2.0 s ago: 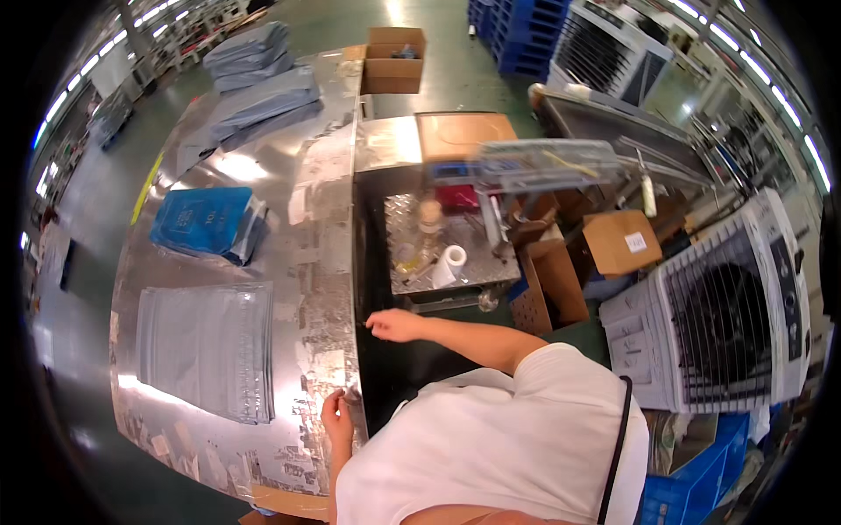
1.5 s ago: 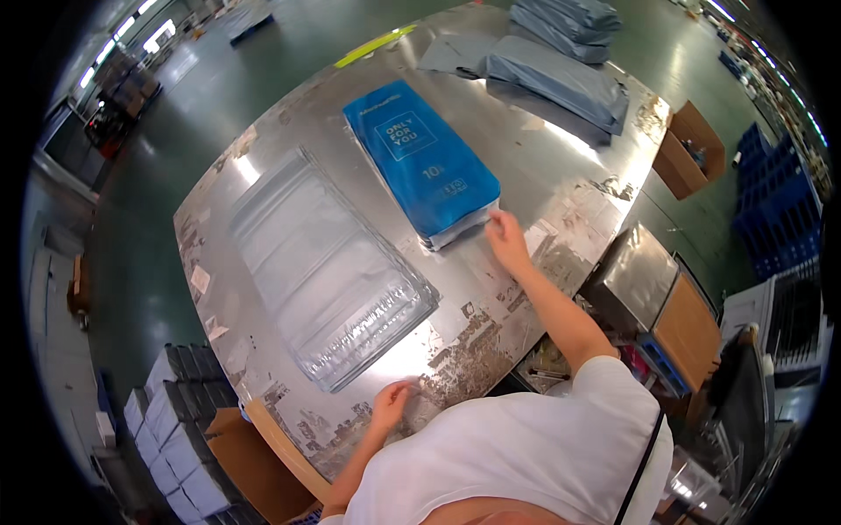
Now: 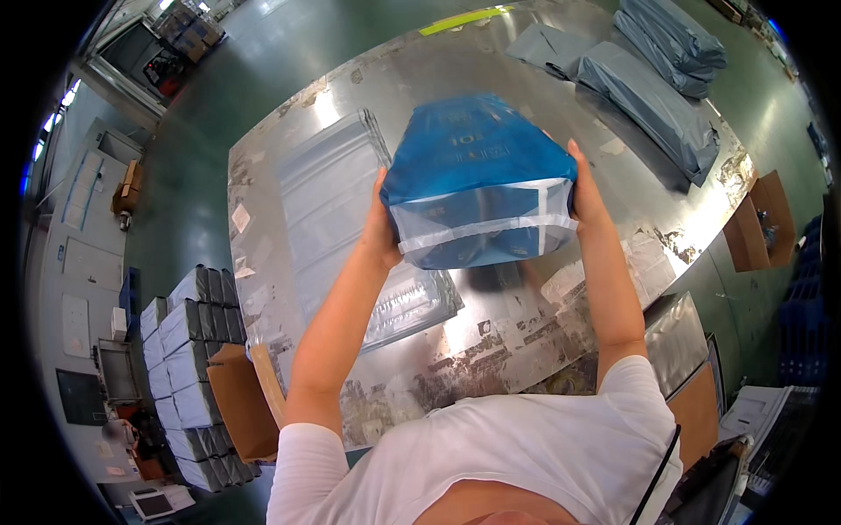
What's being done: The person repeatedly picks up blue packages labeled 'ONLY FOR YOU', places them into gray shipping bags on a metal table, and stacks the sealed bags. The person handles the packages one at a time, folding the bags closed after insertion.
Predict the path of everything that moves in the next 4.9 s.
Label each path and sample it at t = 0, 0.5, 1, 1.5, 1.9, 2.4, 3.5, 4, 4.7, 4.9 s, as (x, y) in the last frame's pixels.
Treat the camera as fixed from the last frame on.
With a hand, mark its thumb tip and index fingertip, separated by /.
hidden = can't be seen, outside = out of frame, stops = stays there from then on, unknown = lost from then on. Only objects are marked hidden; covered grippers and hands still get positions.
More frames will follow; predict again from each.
blue 'ONLY FOR YOU' package: (473, 164) (477, 180) (435, 249) (371, 342) (366, 357) (380, 398) (396, 398) (423, 436) hidden hidden
gray plastic shipping bag: (335, 217) (335, 217) (335, 217) (335, 217) (335, 217) (335, 217) (350, 270) (377, 334) (365, 311) (365, 295)
left hand: (380, 168)/(427, 177) (378, 187)/(426, 198) (387, 347)/(369, 289) (361, 387)/(349, 363) (352, 386)/(359, 373) (318, 347)/(326, 330) (326, 325)/(329, 325) (375, 436)/(374, 432) (373, 418)/(366, 420) (372, 414)/(369, 415)
right hand: (572, 139)/(535, 135) (569, 163)/(539, 166) (492, 272)/(480, 254) (417, 345)/(432, 315) (421, 367)/(434, 342) (414, 294)/(409, 295) (427, 287)/(427, 281) (480, 413)/(483, 408) (470, 430)/(485, 426) (401, 391)/(400, 377)

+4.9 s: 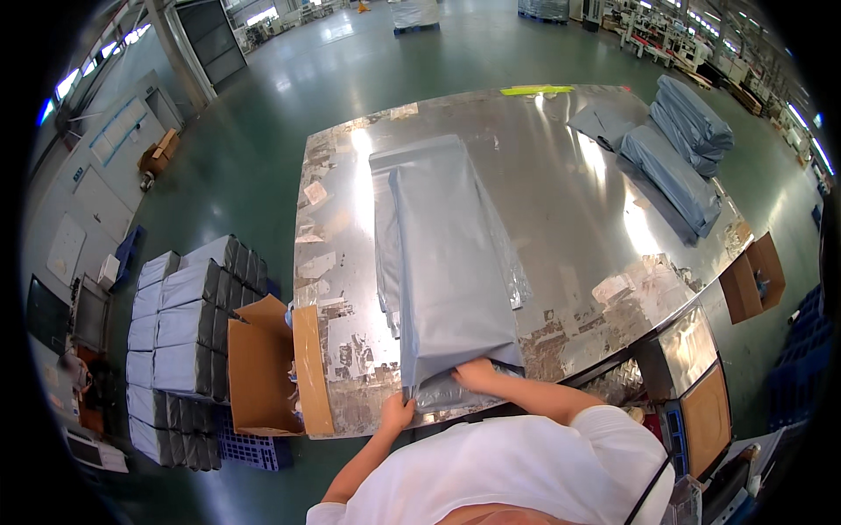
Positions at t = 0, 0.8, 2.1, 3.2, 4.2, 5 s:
gray plastic shipping bag: (451, 269) (445, 282) (440, 253) (431, 245) (318, 243) (320, 242)
left hand: (414, 401)/(407, 403) (410, 406)/(413, 408) (378, 321)/(382, 337) (383, 271)/(404, 273) (355, 320)/(358, 306) (464, 365)/(487, 324)
right hand: (454, 375)/(455, 362) (408, 399)/(409, 395) (520, 298)/(521, 313) (475, 253)/(466, 261) (456, 318)/(418, 334) (475, 346)/(481, 351)

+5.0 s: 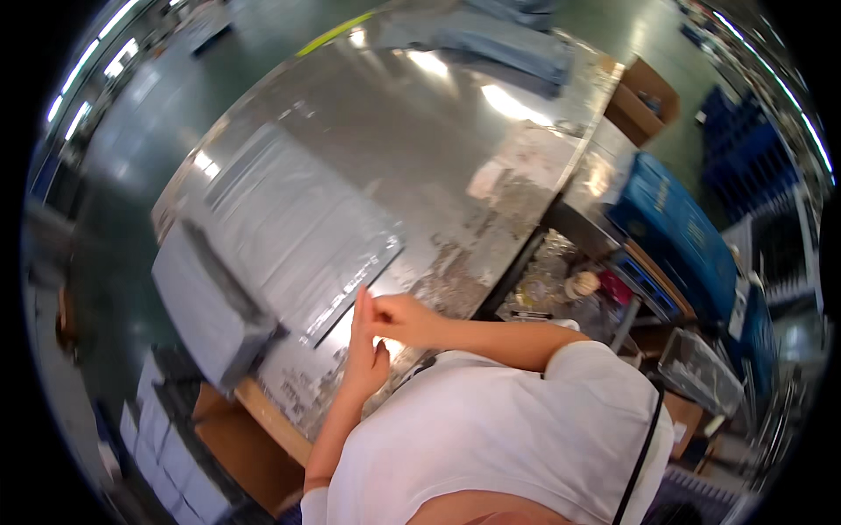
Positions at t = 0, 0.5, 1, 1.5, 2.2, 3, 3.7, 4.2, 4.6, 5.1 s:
blue 'ONLY FOR YOU' package: (677, 236) (677, 236) (677, 236) (650, 191) (480, 88) (397, 109) (362, 117) stops
blue 'ONLY FOR YOU' package: (757, 341) (757, 341) (757, 341) (757, 341) (757, 341) (757, 341) (757, 341) (658, 178) (654, 180) (534, 104)
left hand: (377, 345)/(370, 296) (427, 325)/(431, 299) (403, 333)/(408, 320) (393, 318)/(399, 312) (382, 268)/(385, 263) (389, 182)/(380, 186) (396, 238)/(398, 241) (394, 253)/(399, 253) (410, 249)/(414, 248) (406, 179)/(399, 153)
right hand: (371, 325)/(381, 324) (578, 186)/(572, 189) (598, 198)/(596, 208) (585, 185)/(582, 192) (502, 104)/(509, 92) (459, 108)/(456, 107) (558, 188)/(561, 157) (607, 204)/(605, 172) (610, 199)/(603, 185) (519, 109)/(516, 117)

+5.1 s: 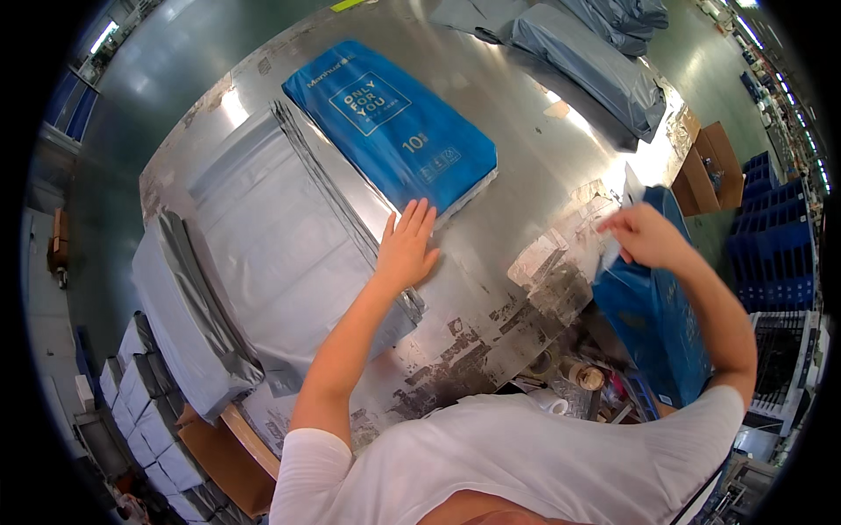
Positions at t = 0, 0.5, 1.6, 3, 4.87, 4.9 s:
blue 'ONLY FOR YOU' package: (653, 315) (404, 111) (382, 93) (361, 110) stops
blue 'ONLY FOR YOU' package: hidden hidden hidden (710, 388) (599, 211) (584, 211)
left hand: (434, 246)/(433, 210) (313, 203)/(322, 190) (417, 206)/(382, 177) (300, 372)/(277, 363) (494, 235)/(488, 222) (498, 227)/(492, 214)
right hand: (615, 231)/(605, 237) (514, 56)/(507, 56) (499, 120)/(481, 113) (448, 353)/(447, 326) (637, 216)/(634, 218) (627, 220)/(626, 218)

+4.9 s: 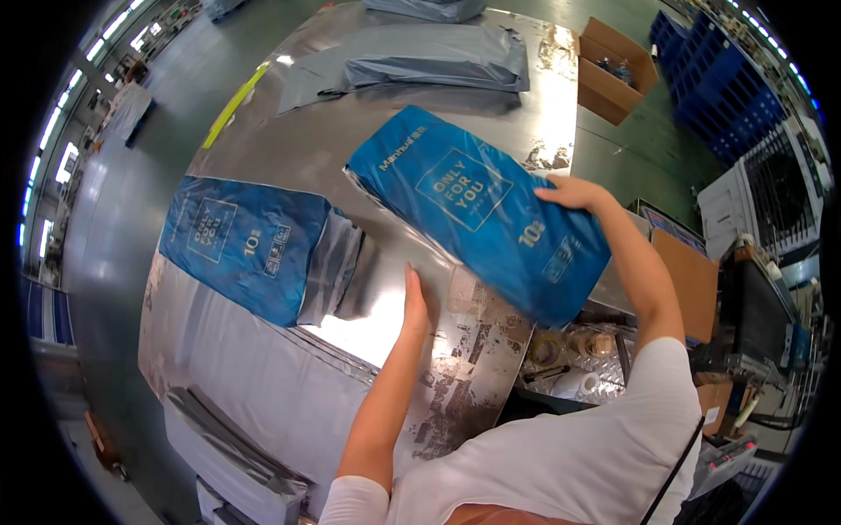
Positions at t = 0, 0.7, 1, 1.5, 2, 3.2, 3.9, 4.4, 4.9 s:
blue 'ONLY FOR YOU' package: (486, 210) (443, 264) (444, 259) (444, 275) (450, 285) (216, 183) (224, 240) stops
left hand: (412, 276)/(408, 262) (438, 257)/(421, 230) (426, 184)/(411, 159) (452, 325)/(441, 287) (402, 327)/(407, 310) (108, 215)/(121, 186) (275, 347)/(247, 323) (279, 307)/(225, 303) (265, 307)/(235, 303)
right hand: (535, 191)/(541, 184) (451, 250)/(452, 214) (435, 175)/(440, 145) (446, 278)/(441, 240) (522, 286)/(518, 258) (255, 64)/(239, 72) (353, 223)/(327, 189) (351, 257)/(346, 223) (445, 391)/(433, 383)

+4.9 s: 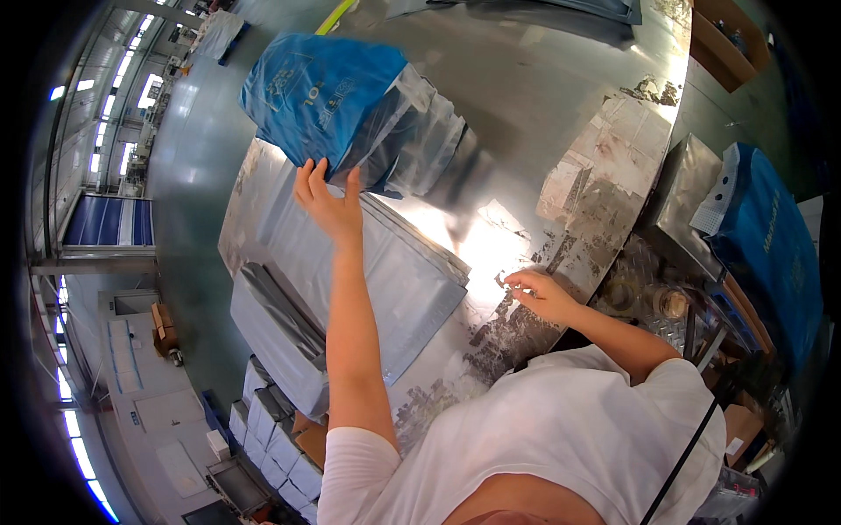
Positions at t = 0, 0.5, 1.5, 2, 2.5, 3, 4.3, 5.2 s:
blue 'ONLY FOR YOU' package: (762, 249) (762, 249) (627, 111) (503, 90) (511, 118) (524, 121) (595, 144) (275, 65)
left hand: (355, 169)/(325, 162) (358, 206)/(340, 190) (460, 246)/(463, 235) (481, 164)/(489, 154) (540, 191)/(524, 153) (524, 109)/(512, 102) (464, 60)/(506, 72) (185, 119)/(221, 86)
right hand: (516, 294)/(507, 283) (657, 231)/(662, 217) (563, 12)/(564, 13) (589, 137)/(585, 145) (558, 193)/(555, 154) (539, 115)/(538, 92) (646, 82)/(613, 83) outside

